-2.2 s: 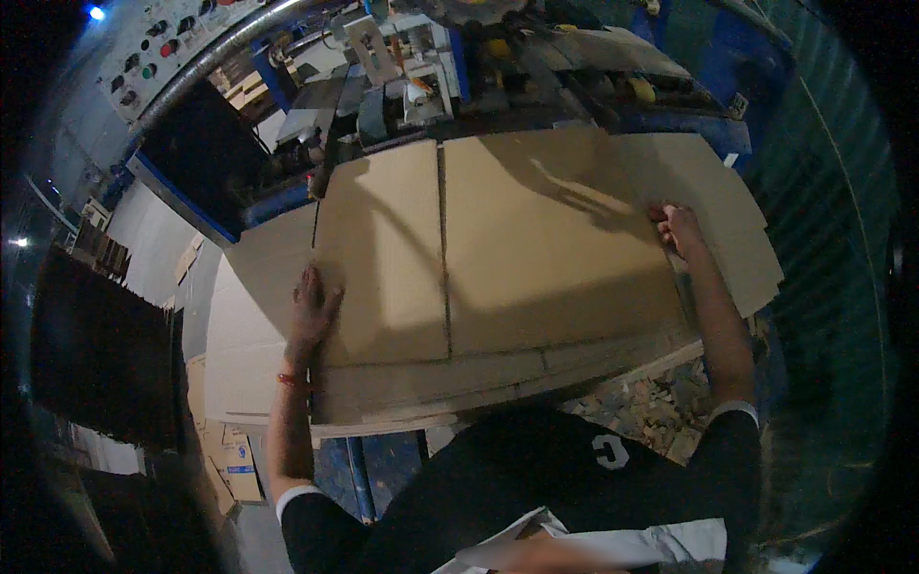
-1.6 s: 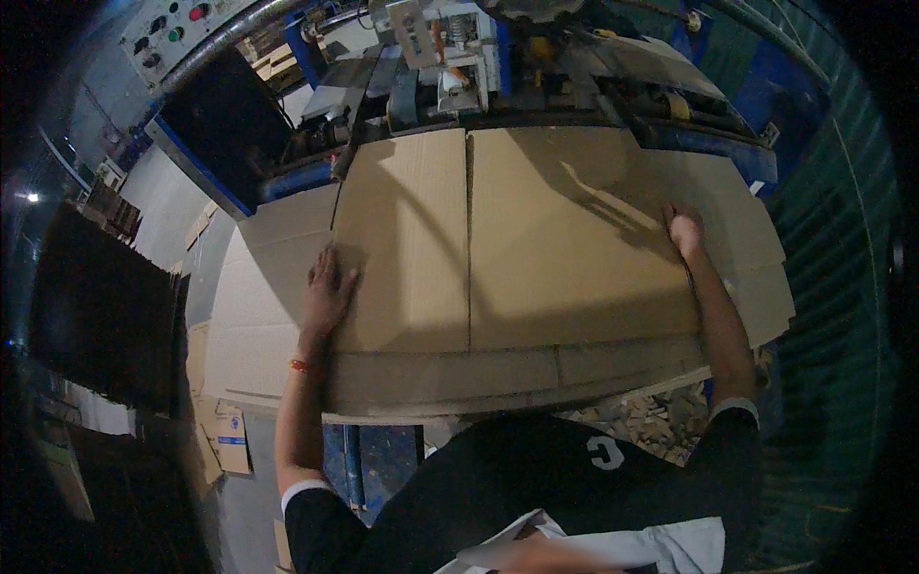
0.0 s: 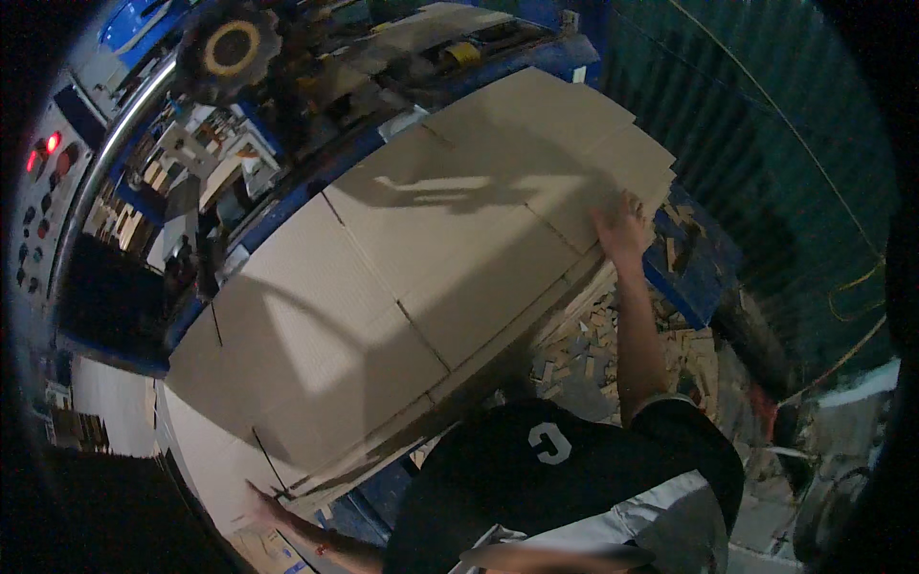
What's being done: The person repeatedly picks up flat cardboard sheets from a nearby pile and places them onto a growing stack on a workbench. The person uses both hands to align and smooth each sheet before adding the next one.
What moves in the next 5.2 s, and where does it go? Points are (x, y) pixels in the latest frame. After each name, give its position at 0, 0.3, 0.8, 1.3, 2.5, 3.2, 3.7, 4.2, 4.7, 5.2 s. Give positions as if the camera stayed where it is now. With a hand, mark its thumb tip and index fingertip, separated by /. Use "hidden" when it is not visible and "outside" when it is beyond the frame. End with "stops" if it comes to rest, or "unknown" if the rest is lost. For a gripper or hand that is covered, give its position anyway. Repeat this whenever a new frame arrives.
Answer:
slotted brown cardboard sheet: (395, 284) (375, 280) (381, 319) (341, 280) hidden hidden hidden hidden hidden hidden
slotted brown cardboard sheet: hidden hidden hidden hidden (364, 303) (346, 358) (359, 312) (363, 280) (376, 281) (329, 288)
left hand: (236, 479)/(222, 486) (228, 513)/(213, 503) (319, 470)/(301, 446) (312, 422)/(293, 384) (239, 485)/(235, 508) (231, 512)/(222, 501) (333, 447)/(328, 417) (247, 394)/(233, 375) (252, 354)/(237, 342) (330, 422)/(283, 374)
right hand: (601, 207)/(624, 186) (635, 164)/(647, 154) (554, 343)/(530, 341) (523, 280)/(494, 247) (593, 198)/(630, 185) (684, 191)/(697, 157) (536, 325)/(510, 324) (515, 176)/(514, 160) (506, 153)/(521, 155) (542, 278)/(531, 224)

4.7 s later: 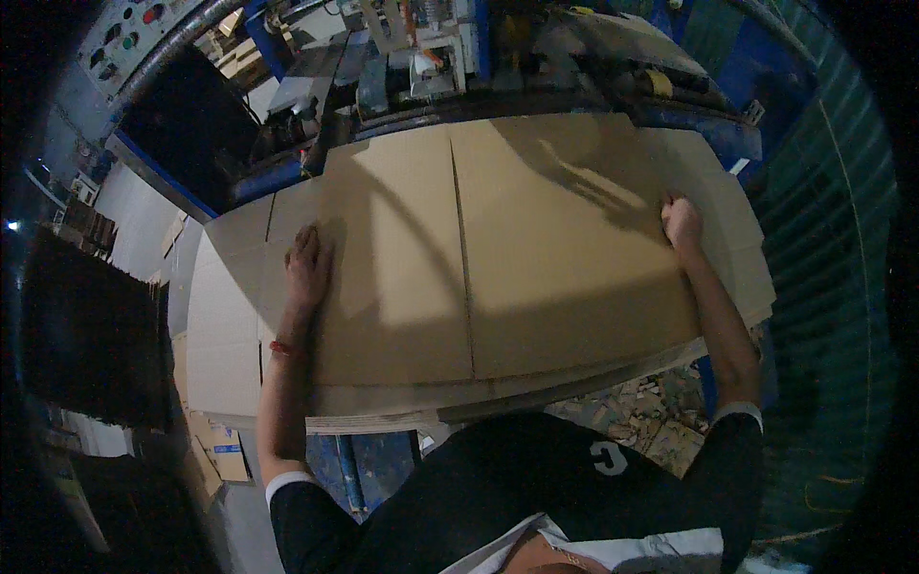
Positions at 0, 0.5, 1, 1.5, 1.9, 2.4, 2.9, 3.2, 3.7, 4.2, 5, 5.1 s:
slotted brown cardboard sheet: (495, 247) (477, 240) (476, 156) (441, 72) hidden hidden hidden hidden hidden hidden hidden hidden
slotted brown cardboard sheet: hidden hidden (468, 278) (468, 278) (444, 271) (387, 271) (495, 330) (505, 287) (505, 266) (500, 262) (497, 219) (497, 201)
left hand: (326, 249)/(314, 230) (390, 365)/(370, 296) (392, 237)/(371, 183) (276, 366)/(242, 380) (271, 374)/(248, 389) (206, 364)/(199, 360) (333, 423)/(319, 391) (365, 390)/(381, 362) (323, 334)/(317, 297) (326, 269)/(304, 246) (407, 369)/(378, 298) (410, 338)/(378, 272)
right hand: (661, 200)/(669, 208) (645, 332)/(662, 281) (615, 219)/(617, 187) (699, 266)/(717, 240) (714, 298)/(736, 291) (766, 266)/(771, 254) (652, 405)/(643, 394) (624, 391)/(601, 376) (686, 256)/(685, 239) (659, 195)/(670, 198) (643, 313)/(648, 259) (642, 287)/(647, 236)

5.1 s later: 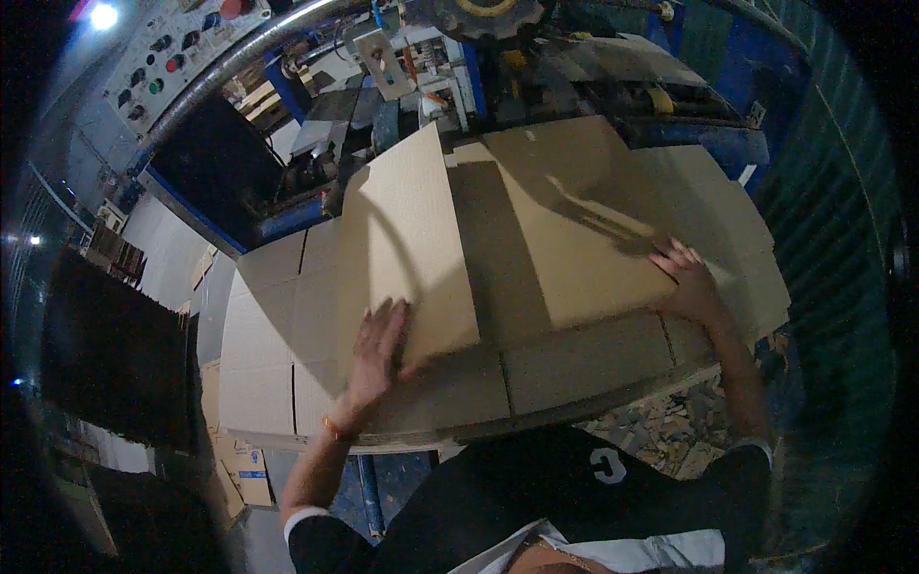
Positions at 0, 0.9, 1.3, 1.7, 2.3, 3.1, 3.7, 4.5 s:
slotted brown cardboard sheet: hidden (511, 285) (484, 308) (496, 376) (497, 305) (505, 287) (499, 278) (424, 128)
left hand: (425, 364)/(393, 303) (257, 399)/(238, 403) (194, 416)/(193, 400) (261, 426)/(252, 412) (402, 405)/(415, 377) (342, 295)/(326, 276) (408, 404)/(383, 345) (285, 389)/(252, 412)
right hand: (652, 306)/(654, 255) (710, 322)/(739, 320) (756, 304)/(776, 301) (798, 345)/(819, 320) (637, 379)/(614, 366) (652, 199)/(658, 196) (653, 368)/(659, 305) (690, 297)/(695, 263)

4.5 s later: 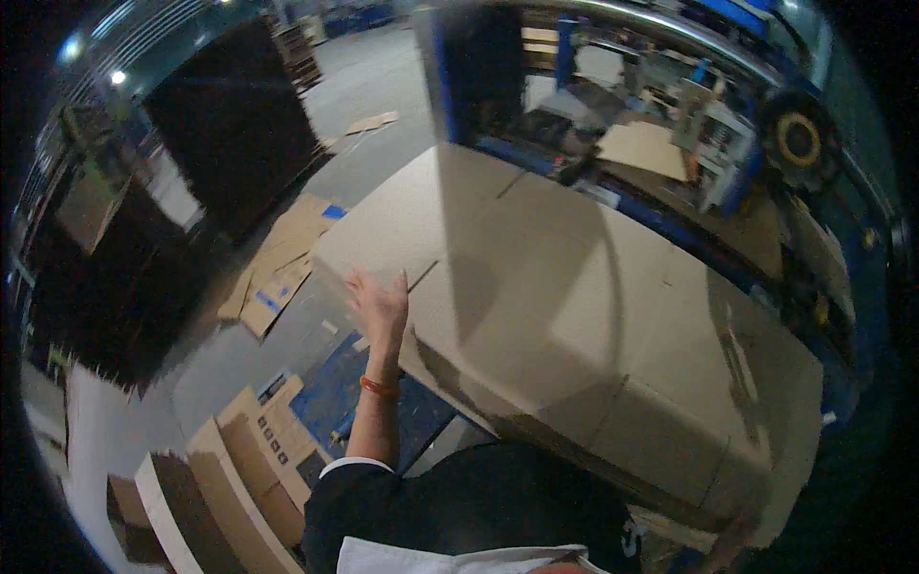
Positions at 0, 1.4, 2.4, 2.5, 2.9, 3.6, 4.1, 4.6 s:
slotted brown cardboard sheet: (610, 337) (652, 373) (741, 246) (741, 246) hidden hidden hidden hidden
slotted brown cardboard sheet: hidden hidden (626, 342) (626, 342) (632, 344) (629, 377) (616, 359) (634, 338)
left hand: (405, 274)/(354, 265) (466, 364)/(502, 349) (541, 236)/(538, 191) (473, 238)/(460, 203) (365, 262)/(348, 254) (340, 257)/(343, 244) (446, 372)/(476, 367) (470, 356)/(496, 347)
right hand: (731, 468)/(755, 446) (651, 509)/(651, 490) (730, 389)/(758, 368) (743, 446)/(773, 440) (742, 489)/(758, 498) (764, 542)/(779, 536) (623, 493)/(620, 470) (666, 487)/(691, 452)

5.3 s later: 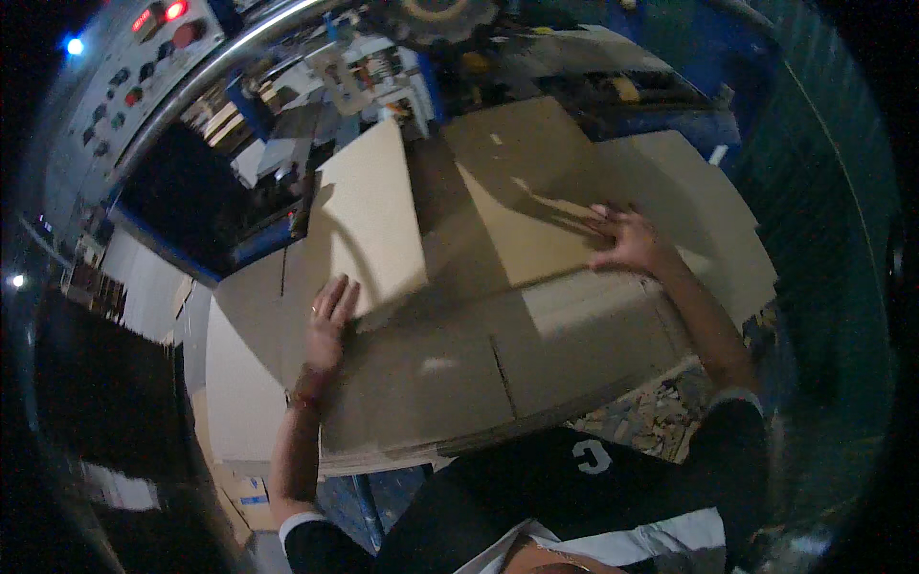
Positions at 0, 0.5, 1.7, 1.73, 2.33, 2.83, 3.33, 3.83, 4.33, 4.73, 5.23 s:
slotted brown cardboard sheet: (467, 215) (436, 129) hidden hidden hidden hidden hidden hidden hidden hidden hidden
slotted brown cardboard sheet: (485, 316) (485, 316) (481, 341) (483, 338) (440, 242) (396, 169) hidden hidden hidden hidden hidden
slotted brown cardboard sheet: hidden hidden hidden hidden (445, 344) (445, 344) (445, 344) (431, 333) (472, 333) (469, 300) (486, 287)
left hand: (346, 313)/(355, 288) (243, 412)/(221, 401) (331, 450)/(326, 426) (354, 446)/(355, 422) (379, 333)/(378, 296) (320, 276)/(286, 266) (289, 410)/(263, 431) (219, 415)/(216, 405) (388, 442)/(397, 413) (384, 422)/(394, 390) (303, 300)/(302, 303)
right hand: (597, 268)/(589, 220) (697, 277)/(726, 268) (617, 421)/(597, 413) (609, 420)/(587, 413) (576, 297)/(565, 251) (562, 208)/(557, 184) (655, 216)/(662, 191) (785, 246)/(782, 230) (624, 402)/(605, 398) (624, 360)/(605, 344) (653, 207)/(647, 205)

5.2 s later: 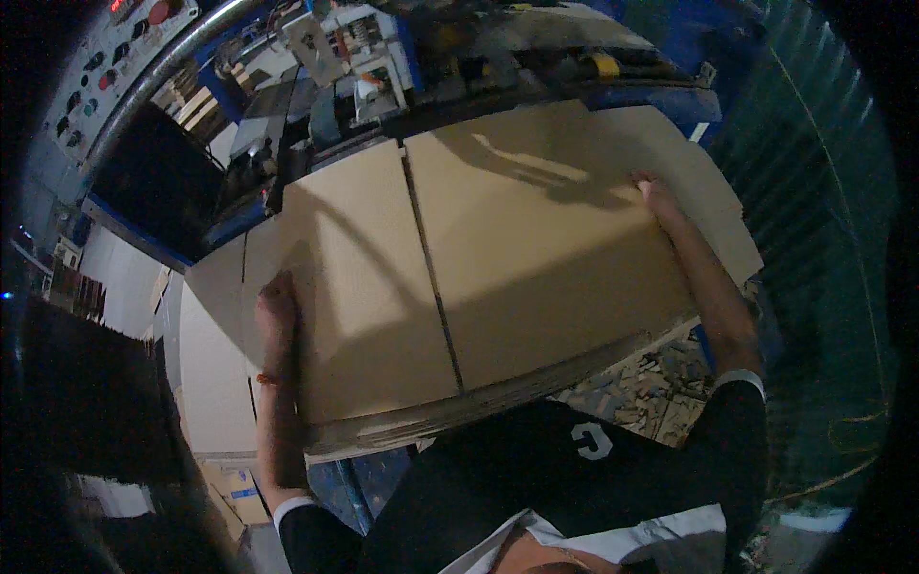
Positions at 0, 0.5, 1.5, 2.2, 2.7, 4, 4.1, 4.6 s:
slotted brown cardboard sheet: (467, 258) (460, 259) (408, 105) hidden hidden hidden hidden hidden
slotted brown cardboard sheet: hidden hidden (442, 269) (440, 265) (471, 308) (423, 86) (423, 86) hidden
slotted brown cardboard sheet: hidden hidden hidden hidden hidden (479, 258) (477, 260) (438, 255)
left hand: (279, 280)/(279, 283) (308, 299)/(282, 278) (246, 346)/(205, 356) (186, 416)/(178, 410) (318, 440)/(308, 416) (230, 398)/(203, 401) (240, 411)/(215, 414) (190, 426)/(186, 422)
right hand: (635, 178)/(629, 176) (629, 215)/(638, 182) (667, 247)/(687, 219) (734, 236)/(743, 228) (618, 383)/(599, 374) (687, 272)/(721, 265) (682, 278)/(715, 270) (740, 225)/(751, 214)

